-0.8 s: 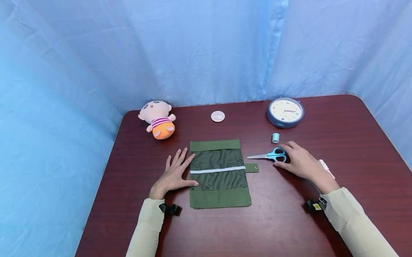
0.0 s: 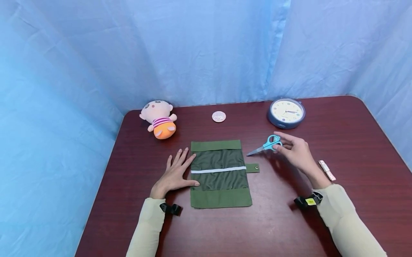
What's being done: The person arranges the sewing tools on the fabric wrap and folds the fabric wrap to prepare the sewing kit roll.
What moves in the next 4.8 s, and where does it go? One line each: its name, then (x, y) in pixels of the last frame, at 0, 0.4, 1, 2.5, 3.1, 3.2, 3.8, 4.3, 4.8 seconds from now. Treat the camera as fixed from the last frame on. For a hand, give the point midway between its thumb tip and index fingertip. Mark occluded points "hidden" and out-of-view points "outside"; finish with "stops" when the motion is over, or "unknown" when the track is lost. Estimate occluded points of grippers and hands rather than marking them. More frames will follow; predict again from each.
scissors with turquoise handles: (267, 146) (259, 139) (235, 140) (208, 157) (208, 162) (208, 163) (207, 167) stops
right hand: (275, 139) (271, 129) (246, 128) (212, 143) (210, 148) (210, 148) (210, 153) (209, 155) (209, 156)

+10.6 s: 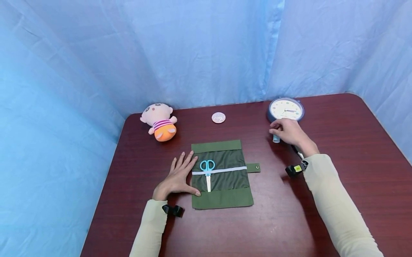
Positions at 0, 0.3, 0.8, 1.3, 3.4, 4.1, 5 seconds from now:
light blue thread spool: (276, 138) (276, 138) (276, 138) (272, 138) (222, 158) (220, 164) (219, 165)
right hand: (273, 129) (276, 132) (276, 135) (275, 136) (226, 159) (222, 166) (220, 162)

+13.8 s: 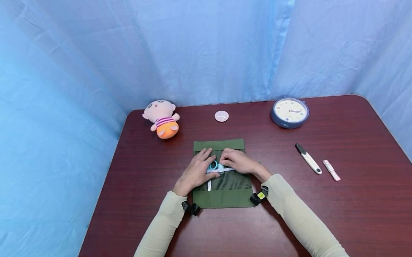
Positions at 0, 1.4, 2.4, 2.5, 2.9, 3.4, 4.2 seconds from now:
right hand: (224, 164) (224, 166) (227, 156) (230, 153) (251, 142) (291, 140) (299, 146)

